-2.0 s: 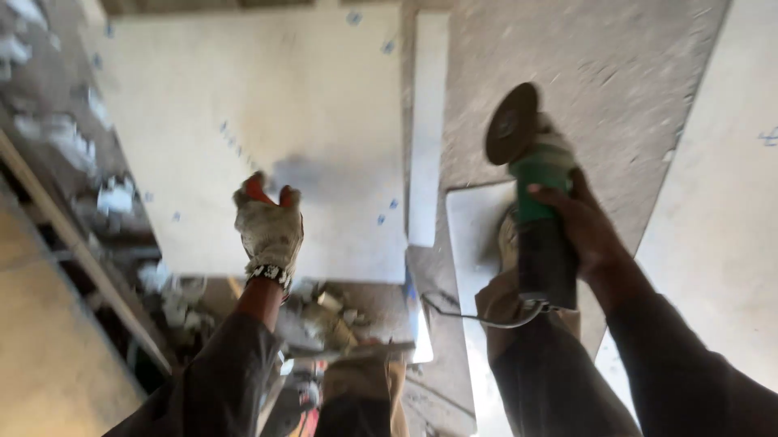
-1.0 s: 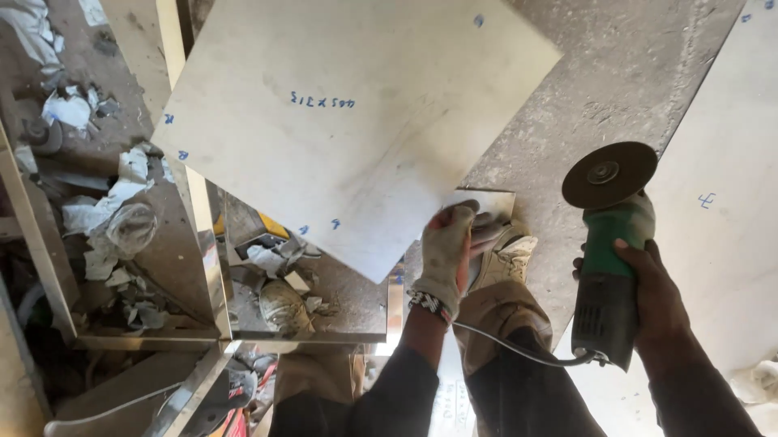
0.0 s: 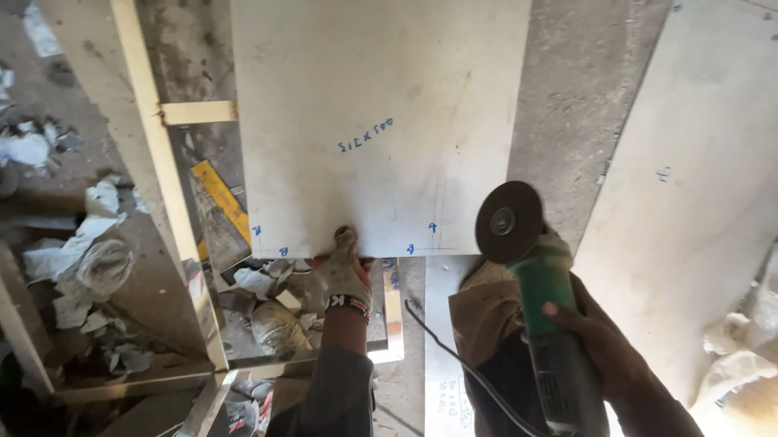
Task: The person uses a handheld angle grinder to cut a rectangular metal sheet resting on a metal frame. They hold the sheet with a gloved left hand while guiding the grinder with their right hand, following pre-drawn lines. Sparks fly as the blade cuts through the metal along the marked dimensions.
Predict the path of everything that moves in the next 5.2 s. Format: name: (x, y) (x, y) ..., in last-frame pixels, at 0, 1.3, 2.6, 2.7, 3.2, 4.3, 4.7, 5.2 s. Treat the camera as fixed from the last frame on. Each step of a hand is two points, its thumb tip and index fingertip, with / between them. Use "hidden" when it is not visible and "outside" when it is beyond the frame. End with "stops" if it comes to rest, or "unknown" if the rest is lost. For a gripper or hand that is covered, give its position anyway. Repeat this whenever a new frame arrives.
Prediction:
green angle grinder: (547, 303) (484, 337) (496, 333) (496, 333) (496, 326) (501, 318) (503, 312) (505, 313)
rectangular metal sheet with blue written dimensions: (377, 115) (398, 124) stops
left hand: (326, 247)/(328, 253) (402, 229)/(382, 177) (405, 230)/(385, 175) (399, 230)/(382, 173) (410, 225)/(387, 174) stops
right hand: (549, 306)/(539, 277) (474, 346)/(508, 302) (487, 340)/(514, 294) (487, 340)/(516, 294) (486, 333)/(515, 292) (494, 323)/(523, 281) stops

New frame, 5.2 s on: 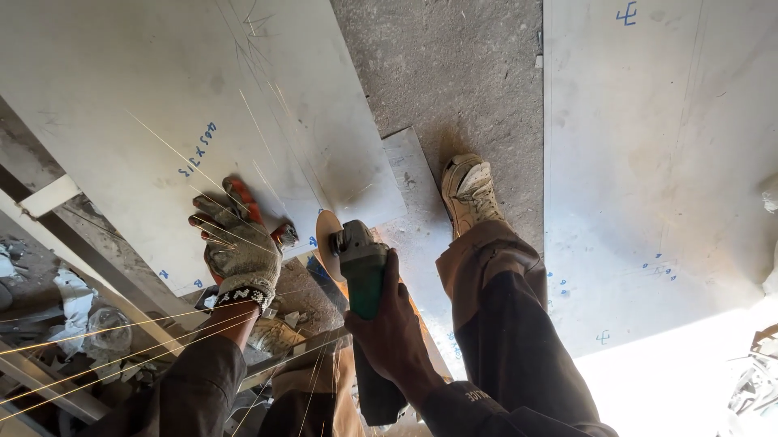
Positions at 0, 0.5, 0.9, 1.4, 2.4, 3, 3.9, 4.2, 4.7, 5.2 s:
green angle grinder: (367, 301) (369, 303) (368, 297) (368, 293) (363, 284) (360, 280) (359, 278) (353, 271) (353, 269) (349, 262)
left hand: (290, 221)/(230, 184) (269, 193)/(215, 141) (279, 196)/(226, 138) (278, 195)/(222, 139) (276, 197)/(228, 143) (248, 186)/(218, 140) (274, 201)/(224, 145) (275, 199)/(228, 143) (277, 196)/(221, 139) (281, 197)/(229, 139)
right hand: (355, 314)/(393, 249) (354, 314)/(397, 251) (353, 309)/(394, 245) (357, 307)/(394, 243) (352, 301)/(391, 235) (347, 298)/(388, 233) (346, 294)/(386, 229) (343, 290)/(382, 222) (342, 288)/(383, 223) (334, 286)/(378, 217)

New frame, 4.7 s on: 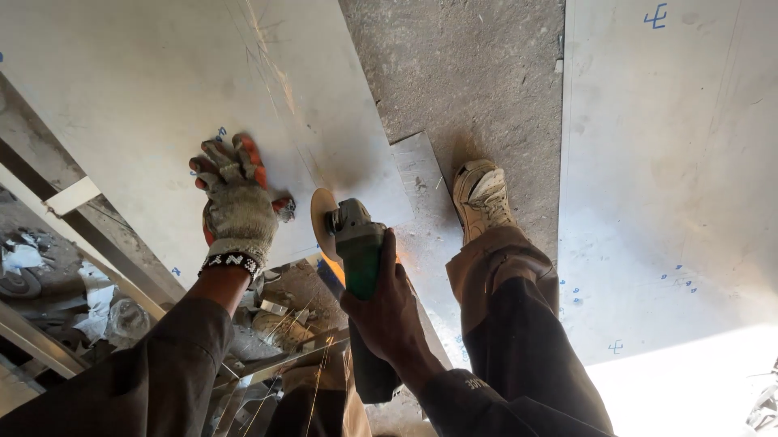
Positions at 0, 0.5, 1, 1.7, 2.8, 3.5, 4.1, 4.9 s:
green angle grinder: (361, 277) (357, 270) (357, 267) (357, 258) (351, 246) (345, 242) (345, 231) (345, 231)
left hand: (290, 199)/(236, 143) (294, 200)/(243, 142) (292, 200)/(238, 139) (290, 198)/(241, 141) (291, 198)/(239, 140) (281, 188)/(240, 137) (278, 187)/(223, 122) (260, 166)/(210, 110)
right hand: (349, 296)/(393, 231) (341, 294)/(387, 225) (342, 290)/(389, 222) (342, 280)/(386, 212) (332, 271)/(381, 199) (326, 264)/(377, 192) (327, 257)/(376, 187) (328, 256)/(377, 186)

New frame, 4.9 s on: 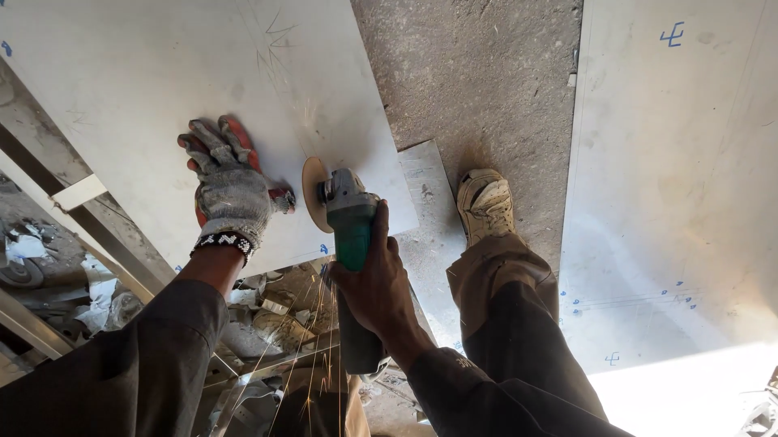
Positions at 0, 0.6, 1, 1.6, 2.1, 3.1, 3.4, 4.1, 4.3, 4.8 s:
green angle grinder: (353, 248) (350, 243) (347, 238) (342, 231) (341, 227) (325, 217) (329, 219) (326, 205) (327, 205) (319, 191)
left hand: (268, 177)/(221, 121) (279, 190)/(222, 119) (284, 188)/(224, 122) (274, 181)/(226, 130) (282, 188)/(224, 124) (257, 159)/(185, 90) (250, 157)/(184, 94) (255, 145)/(187, 87) stops
right hand: (335, 273)/(386, 204) (330, 268)/(383, 196) (331, 263)/(382, 191) (325, 256)/(377, 185) (322, 255)/(375, 180) (305, 243)/(361, 164) (310, 238)/(364, 165) (304, 231)/(362, 154) (305, 229)/(362, 155) (300, 220)/(358, 144)

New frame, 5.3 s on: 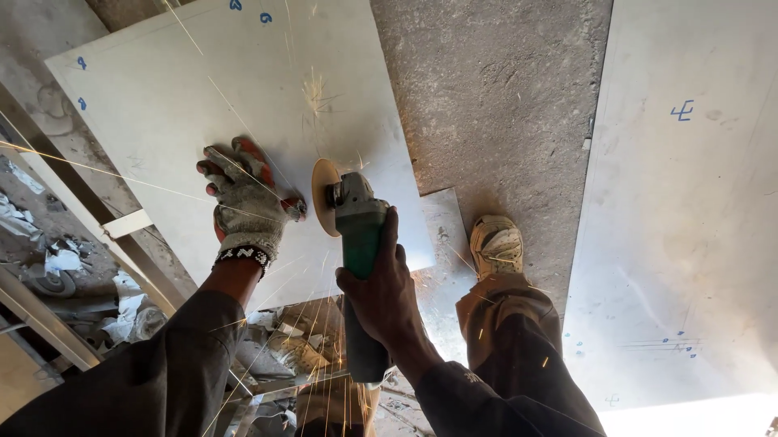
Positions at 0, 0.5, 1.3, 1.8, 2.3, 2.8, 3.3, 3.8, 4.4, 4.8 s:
green angle grinder: (360, 252) (379, 235) (384, 279) (300, 256) (275, 238) (271, 231) (261, 212) (268, 196) (279, 205) (273, 206)
rectangular metal sheet with blue written dimensions: (264, 154) (264, 154) (262, 156) (241, 159) (193, 160) stops
left hand: (298, 194)/(241, 148) (292, 202)/(240, 146) (286, 209)/(236, 149) (271, 195)/(224, 147) (271, 193)/(223, 145) (256, 197)/(204, 145) (254, 191)/(202, 143) (256, 192)/(201, 142) (246, 195)/(197, 145) (250, 194)/(197, 146)
right hand: (340, 278)/(396, 209) (351, 247)/(397, 183) (336, 275)/(378, 201) (267, 272)/(314, 207) (227, 257)/(298, 183) (224, 250)/(292, 189) (216, 234)/(276, 168) (224, 224)/(285, 154) (243, 245)/(293, 184) (231, 230)/(287, 162)

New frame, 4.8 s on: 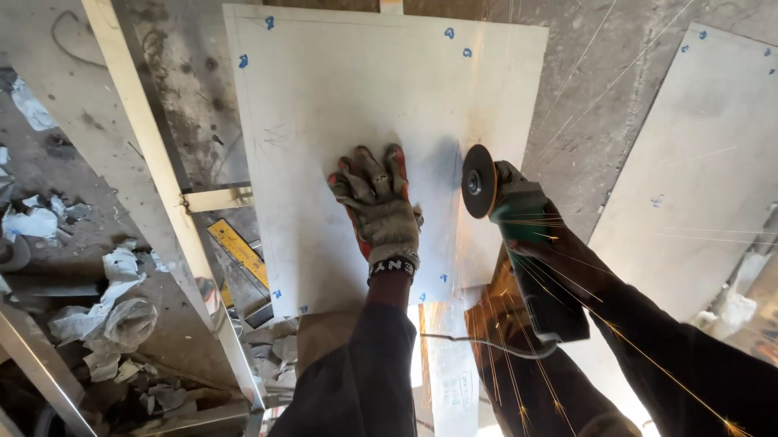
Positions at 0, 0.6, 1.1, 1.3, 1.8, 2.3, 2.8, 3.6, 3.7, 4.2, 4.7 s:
green angle grinder: (525, 235) (529, 220) (530, 203) (532, 212) (531, 215) (528, 202) (536, 190) (570, 298) (584, 307) (555, 347) (529, 325)
rectangular metal sheet with blue written dimensions: (382, 166) (382, 166) (382, 166) (382, 166) (382, 166) (382, 166) (382, 166) (379, 182) (382, 190) (401, 255) (398, 259)
left hand: (420, 210)/(392, 155) (421, 211)/(393, 154) (421, 211)/(393, 154) (421, 211)/(393, 153) (423, 215)/(394, 155) (420, 212)/(391, 153) (425, 207)/(392, 151) (297, 251)/(292, 248) (309, 258)/(299, 265) (350, 296)/(310, 271) (356, 249)/(357, 228)
right hand: (493, 250)/(517, 197) (497, 235)/(523, 187) (494, 216)/(519, 170) (493, 225)/(523, 173) (493, 224)/(519, 172) (496, 221)/(528, 168) (506, 204)/(535, 149) (576, 314)/(566, 264) (583, 324)/(574, 268) (529, 364)/(545, 300) (516, 334)/(518, 285)

